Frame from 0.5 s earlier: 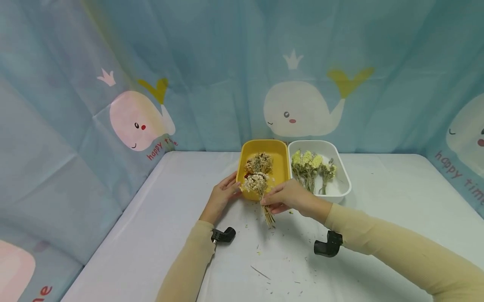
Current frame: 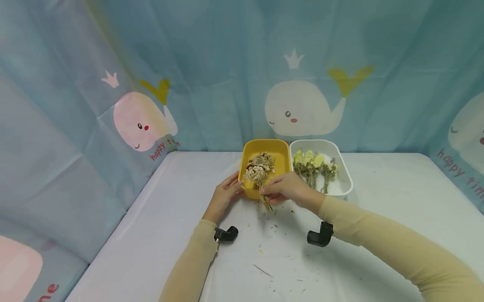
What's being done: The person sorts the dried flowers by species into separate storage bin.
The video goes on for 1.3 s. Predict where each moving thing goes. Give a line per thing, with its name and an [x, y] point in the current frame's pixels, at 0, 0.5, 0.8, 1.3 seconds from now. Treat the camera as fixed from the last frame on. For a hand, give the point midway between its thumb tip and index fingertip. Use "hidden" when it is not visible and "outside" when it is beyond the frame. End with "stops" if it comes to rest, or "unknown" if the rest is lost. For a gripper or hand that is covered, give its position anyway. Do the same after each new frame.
bunch of small white dried flowers: [259, 182] [259, 165] [259, 164] [259, 168]
right hand: [257, 193] [254, 173] stops

